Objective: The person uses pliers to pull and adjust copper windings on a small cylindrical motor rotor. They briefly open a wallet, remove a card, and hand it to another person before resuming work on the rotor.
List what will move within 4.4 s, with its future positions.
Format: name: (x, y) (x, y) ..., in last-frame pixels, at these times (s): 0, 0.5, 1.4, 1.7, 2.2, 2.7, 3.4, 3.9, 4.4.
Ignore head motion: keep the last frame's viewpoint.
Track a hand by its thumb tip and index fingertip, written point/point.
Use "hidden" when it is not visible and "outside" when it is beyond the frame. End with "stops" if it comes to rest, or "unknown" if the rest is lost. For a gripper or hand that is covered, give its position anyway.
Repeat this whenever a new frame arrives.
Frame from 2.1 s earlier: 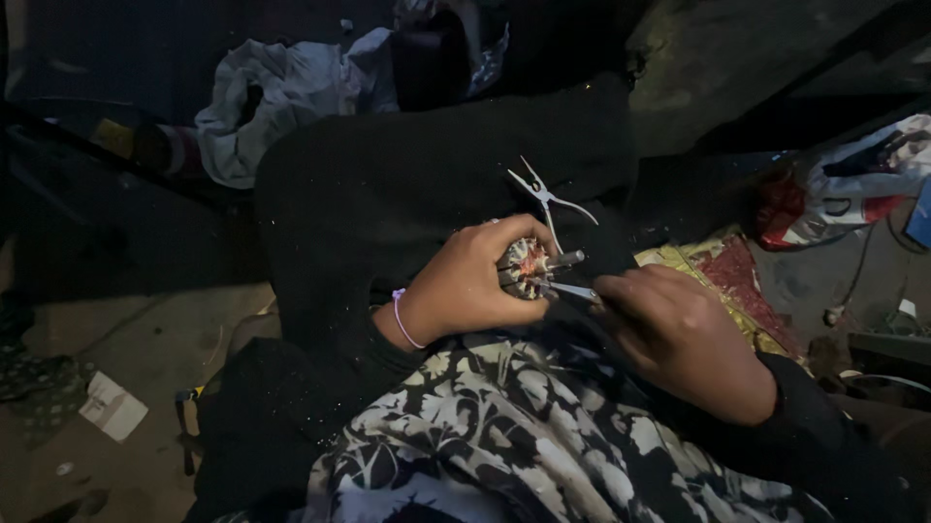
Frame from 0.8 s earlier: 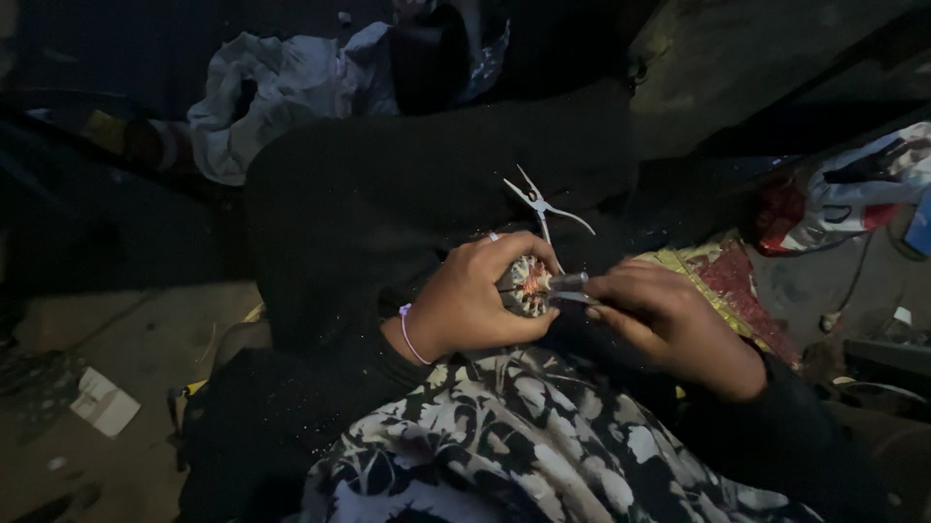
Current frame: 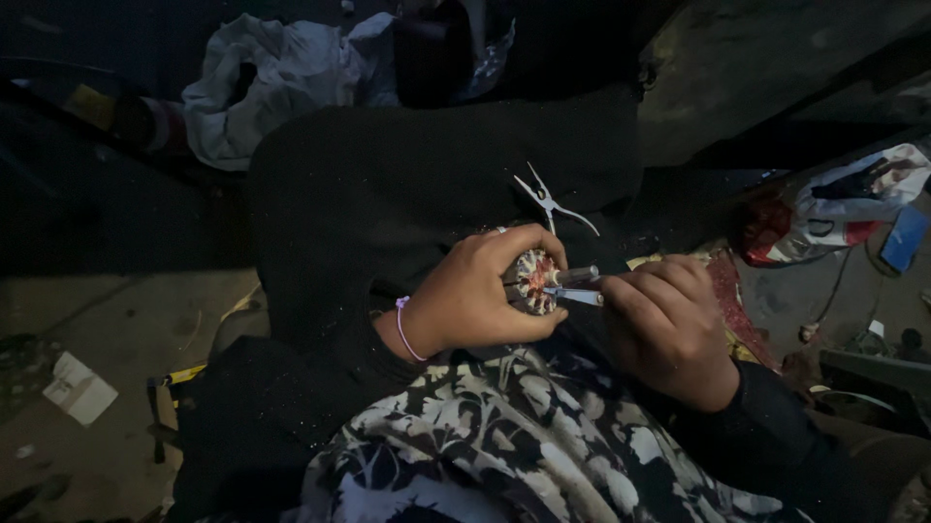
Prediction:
small motor rotor with copper windings: (532, 282) (540, 300) (543, 277) (538, 278) (542, 291) (538, 289) (539, 304) (540, 313) (550, 312)
small pointed steel scissors: (586, 296) (595, 309) (605, 296) (596, 295) (593, 304) (586, 305) (540, 308) (539, 324) (542, 318)
left hand: (559, 319)/(558, 271) (559, 335)/(572, 284) (567, 307)/(571, 256) (560, 304)/(565, 256) (556, 317)/(567, 271) (555, 320)/(561, 271) (535, 322)/(558, 262) (536, 334)/(553, 293) (541, 344)/(555, 306)
right hand: (610, 297)/(607, 282) (606, 320)/(605, 295) (624, 313)/(621, 283) (627, 309)/(619, 277) (610, 322)/(603, 306) (608, 325)/(601, 296) (589, 324)/(566, 291) (567, 348)/(557, 317) (569, 345)/(570, 307)

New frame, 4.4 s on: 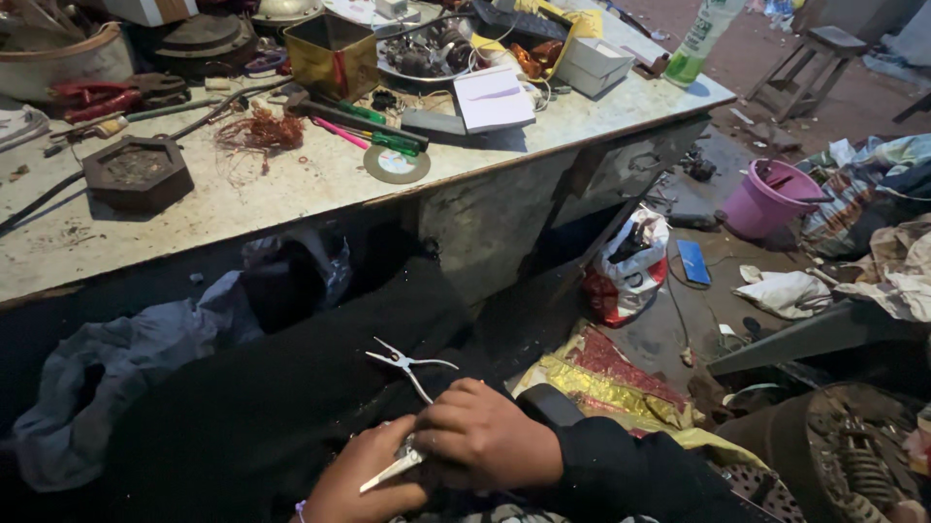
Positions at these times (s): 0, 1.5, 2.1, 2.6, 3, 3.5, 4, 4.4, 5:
small motor rotor with copper windings: (412, 453) (394, 412) (393, 416) (385, 415) (385, 410) (388, 417) stops
small pointed steel scissors: (400, 466) (403, 428) (413, 432) (404, 427) stops
left hand: (418, 487)/(424, 441) (418, 449)/(401, 384) (392, 420)/(386, 392) (397, 424)/(386, 382) (407, 441)/(380, 383) (412, 450)/(381, 385) stops
right hand: (436, 475)/(417, 444) (427, 439)/(406, 405) (445, 439)/(425, 414) (429, 441)/(416, 411) (432, 437)/(410, 405) (427, 440)/(411, 408) stops

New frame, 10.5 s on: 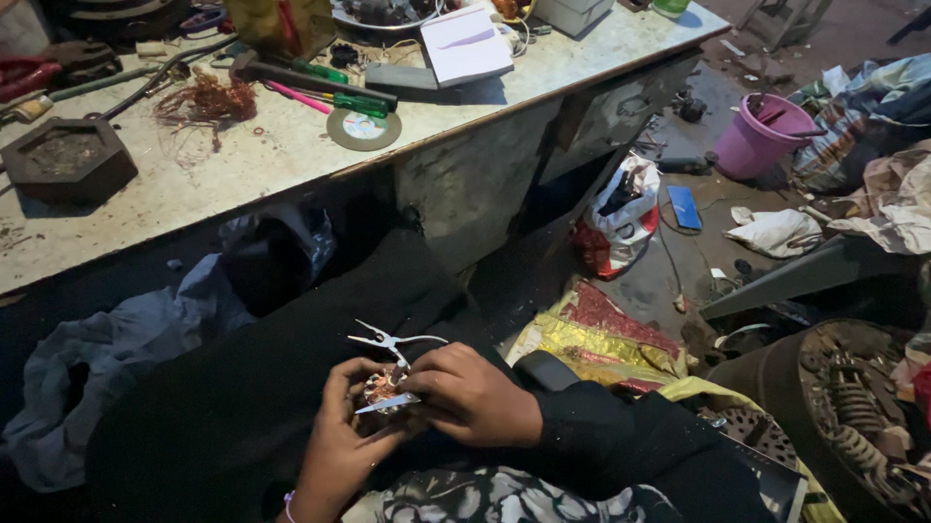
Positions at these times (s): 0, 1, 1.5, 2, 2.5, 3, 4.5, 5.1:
small motor rotor with copper windings: (383, 397) (378, 396) (381, 390) (378, 387) (370, 391) (364, 391) (375, 400) (376, 400)
small pointed steel scissors: (397, 401) (396, 411) (480, 282) (466, 272) (453, 264) (411, 326) (471, 295) (466, 297)
left hand: (416, 421)/(378, 360) (407, 417)/(376, 361) (409, 409)/(371, 356) (409, 408)/(374, 356) (398, 412)/(361, 359) (391, 409)/(350, 362) (405, 416)/(364, 363) (405, 416)/(366, 363)
right hand: (429, 420)/(406, 386) (418, 418)/(404, 395) (500, 304)/(480, 277) (841, 134)/(808, 119) (475, 289)/(465, 264) (436, 343)/(422, 317) (484, 311)/(474, 287) (482, 314)/(471, 289)

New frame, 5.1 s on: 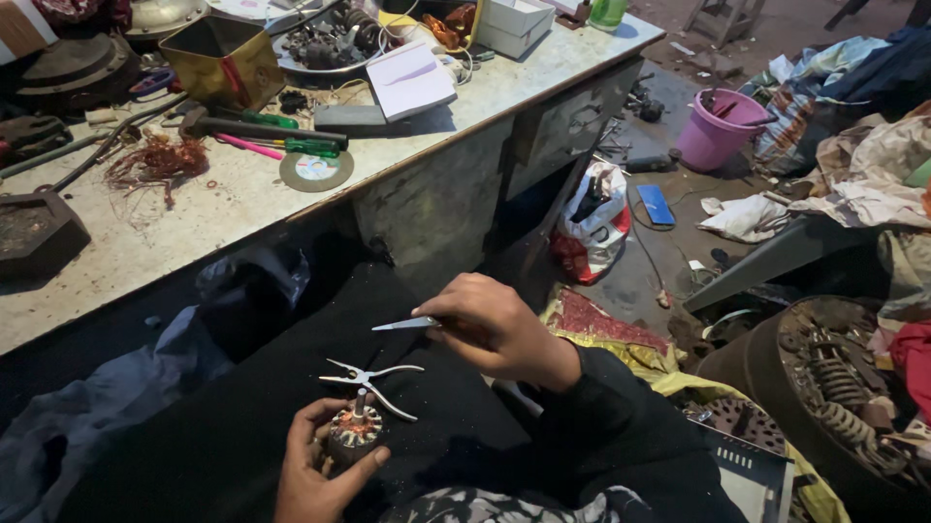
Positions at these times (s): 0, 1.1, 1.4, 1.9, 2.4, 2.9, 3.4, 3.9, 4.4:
small pointed steel scissors: (416, 323) (408, 327) (406, 329) (403, 332) (400, 333) (399, 335) (396, 331) (390, 335) (390, 338)
right hand: (434, 337)/(419, 314) (433, 342)/(414, 317) (432, 342)/(413, 319) (430, 343)/(410, 321) (424, 345)/(407, 323) (422, 347)/(407, 324) (422, 342)/(405, 320) (415, 345)/(400, 323) (409, 345)/(396, 324)

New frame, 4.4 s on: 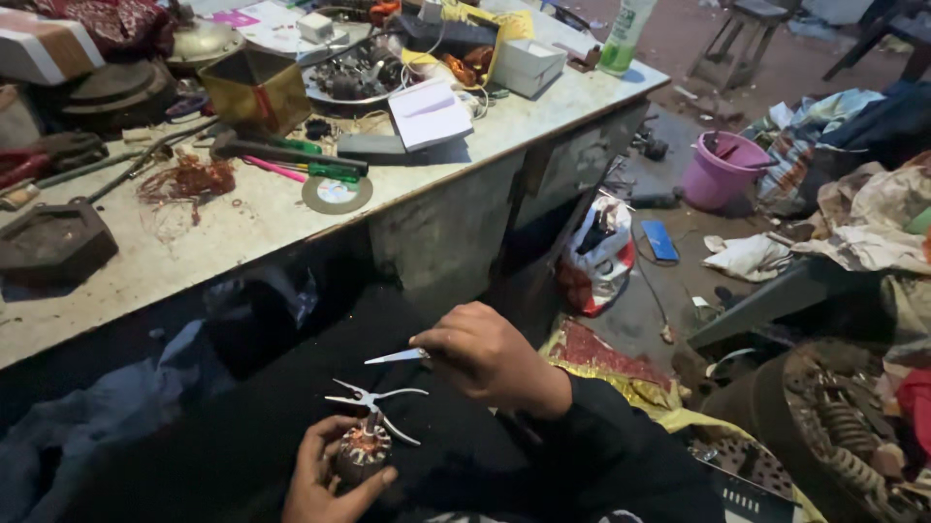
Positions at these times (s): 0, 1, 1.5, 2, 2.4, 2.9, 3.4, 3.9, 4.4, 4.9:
small motor rotor with copper windings: (364, 452) (362, 443) (359, 444) (359, 443) (360, 445) (361, 445) (361, 446) (363, 447) (378, 440) (370, 446)
small pointed steel scissors: (407, 354) (409, 369) (403, 374) (402, 374) (402, 375) (403, 375) (401, 376) (404, 376) (585, 301) (521, 312)
right hand: (425, 362)/(414, 342) (435, 379)/(420, 356) (430, 386)/(413, 360) (429, 382)/(415, 359) (427, 385)/(412, 360) (426, 384)/(413, 362) (425, 384)/(412, 363) (430, 387)/(414, 363) (599, 291)/(598, 269) (531, 323)/(525, 299)

